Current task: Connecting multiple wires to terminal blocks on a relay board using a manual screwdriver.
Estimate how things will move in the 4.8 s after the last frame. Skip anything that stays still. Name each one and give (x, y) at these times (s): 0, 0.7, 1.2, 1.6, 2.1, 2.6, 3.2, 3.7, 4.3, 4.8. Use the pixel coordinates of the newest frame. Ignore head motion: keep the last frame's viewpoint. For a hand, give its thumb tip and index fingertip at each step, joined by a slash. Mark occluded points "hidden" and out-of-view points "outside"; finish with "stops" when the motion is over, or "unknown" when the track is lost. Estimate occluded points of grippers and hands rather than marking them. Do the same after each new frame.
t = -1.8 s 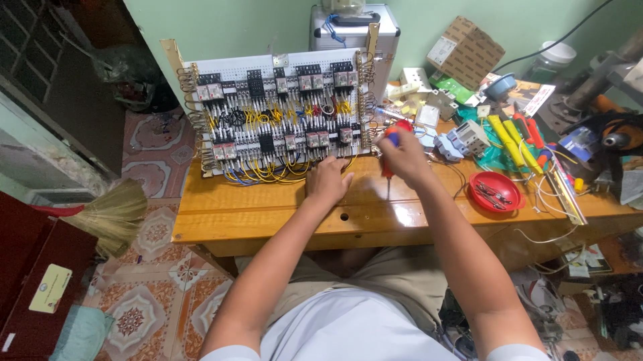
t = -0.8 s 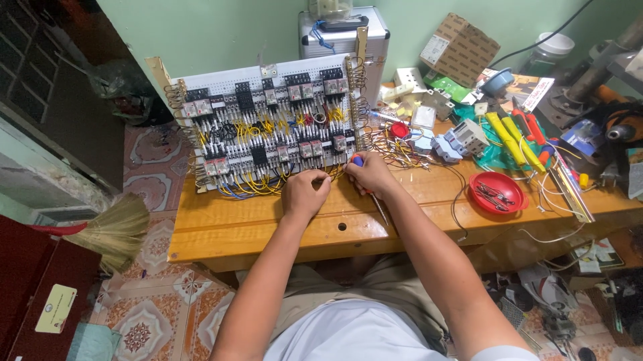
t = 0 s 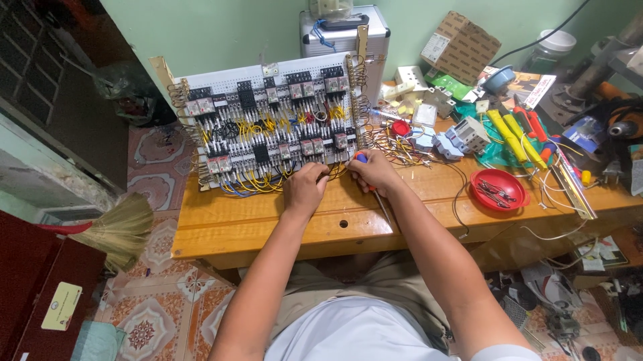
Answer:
orange and blue screwdriver: (373, 188) (372, 187) (373, 188) (373, 187) hidden hidden (476, 92) (398, 145) (361, 204) (360, 204)
longer yellow jumper wire: hidden hidden hidden hidden hidden hidden (444, 64) (369, 133) (321, 173) (318, 179)
left hand: (327, 178)/(328, 171) (324, 173)/(320, 166) (326, 176)/(322, 164) (323, 172)/(322, 163) (325, 173)/(324, 165) (323, 172)/(322, 165) (323, 172)/(322, 165) (330, 172)/(323, 167) (327, 169)/(327, 166) (319, 166)/(320, 166)
right hand: (349, 166)/(351, 168) (350, 165)/(350, 166) (350, 164)/(352, 167) (351, 161)/(352, 164) (425, 122)/(421, 121) (413, 134)/(409, 134) (454, 78)/(452, 94) (377, 143)/(379, 153) (325, 183)/(334, 185) (323, 181)/(328, 182)

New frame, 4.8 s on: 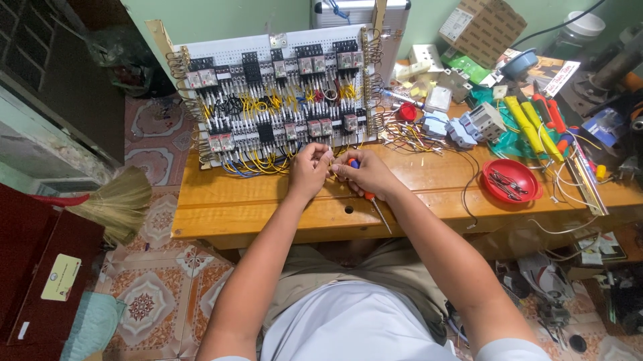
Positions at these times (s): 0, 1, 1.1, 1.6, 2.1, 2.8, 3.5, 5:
orange and blue screwdriver: (369, 195) hidden hidden hidden hidden (446, 134) (357, 169) (356, 156)
longer yellow jumper wire: (333, 170) (418, 166) (419, 175) stops
short yellow jumper wire: hidden hidden hidden hidden (423, 120) (411, 102) (335, 163) (344, 180)
left hand: (327, 152)/(328, 151) (341, 164)/(339, 156) (341, 164)/(338, 156) (341, 163)/(339, 157) (339, 164)/(340, 157) (341, 164)/(340, 158) (330, 146)/(333, 143) (339, 169)/(341, 162)
right hand: (332, 168)/(337, 169) (412, 162)/(413, 161) (419, 139)/(421, 138) (414, 135)/(420, 132) (426, 125)/(425, 118) (416, 124)/(417, 108) (344, 174)/(340, 170) (343, 157)/(345, 159)

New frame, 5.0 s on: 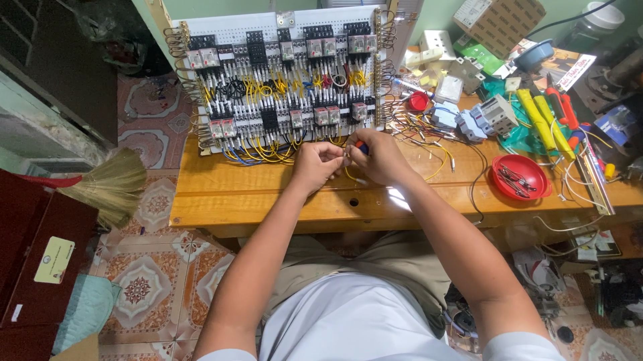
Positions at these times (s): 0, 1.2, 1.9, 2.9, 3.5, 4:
orange and blue screwdriver: (363, 148) (362, 148) (364, 160) (355, 133) (338, 139) (346, 130)
short yellow jumper wire: (349, 173) (350, 174) (343, 150) stops
left hand: (344, 161)/(346, 154) (348, 161)/(347, 156) (332, 140)/(327, 134) (330, 142)/(329, 138) stops
right hand: (349, 150)/(351, 152) (351, 149)/(352, 154) (355, 168)/(351, 155) (355, 146)/(359, 143) (334, 146)/(334, 141) (346, 146)/(336, 136)

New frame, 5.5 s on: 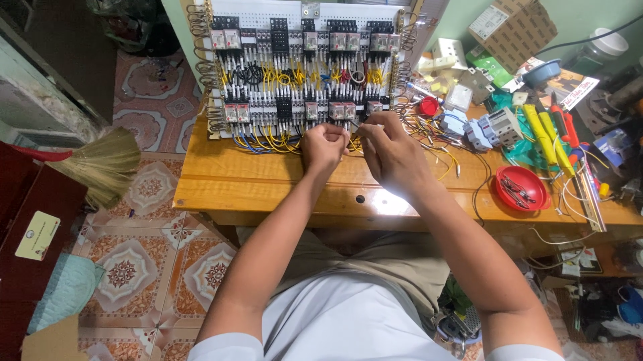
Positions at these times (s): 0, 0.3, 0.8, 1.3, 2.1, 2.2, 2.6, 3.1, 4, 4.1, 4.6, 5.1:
orange and blue screwdriver: (364, 130) (363, 131) (364, 133) (363, 130) (368, 133) (374, 131) (412, 147) (383, 169) stops
left hand: (345, 136)/(344, 134) (343, 135)/(342, 134) (345, 132)/(344, 130) (346, 130)/(345, 131) (350, 141)/(349, 146) (352, 146)/(346, 147) (360, 141)/(350, 142) (359, 137)/(352, 141) (360, 143)/(357, 143) stops
right hand: (366, 139)/(358, 133) (362, 147)/(356, 136) (361, 145)/(358, 134) (366, 138)/(368, 129) (358, 140)/(371, 127) (363, 137)/(375, 128) (407, 108)/(404, 114) (367, 129)/(367, 130) (372, 133)/(374, 136) (373, 135)/(375, 138) (371, 131)/(364, 124) (367, 131)/(368, 130)

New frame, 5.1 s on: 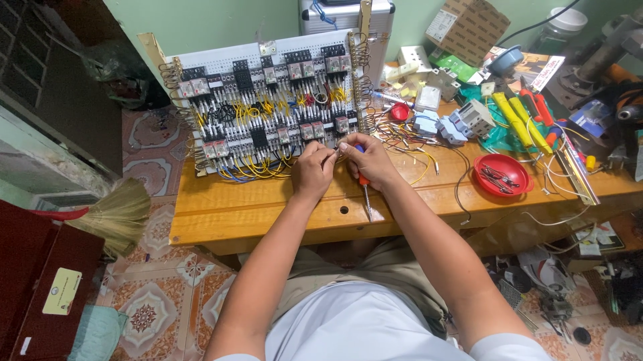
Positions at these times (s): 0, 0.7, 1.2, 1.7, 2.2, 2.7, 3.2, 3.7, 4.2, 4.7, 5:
orange and blue screwdriver: (363, 179) (363, 177) (373, 172) (384, 148) (342, 134) (339, 135) (331, 132) stops
left hand: (335, 154)/(334, 156) (335, 154)/(330, 154) (331, 152)/(332, 157) (333, 151)/(327, 146) (328, 149)/(326, 144) (330, 151)/(329, 147) (329, 150)/(329, 148) (328, 150)/(328, 148) (329, 150)/(328, 148) stops
right hand: (341, 145)/(341, 145) (343, 142)/(343, 142) (364, 156)/(355, 145) (369, 161)/(371, 145) (342, 144)/(350, 146) (333, 145)/(342, 140) (330, 139)/(337, 137) (344, 141)/(336, 135) (341, 139)/(335, 134) stops

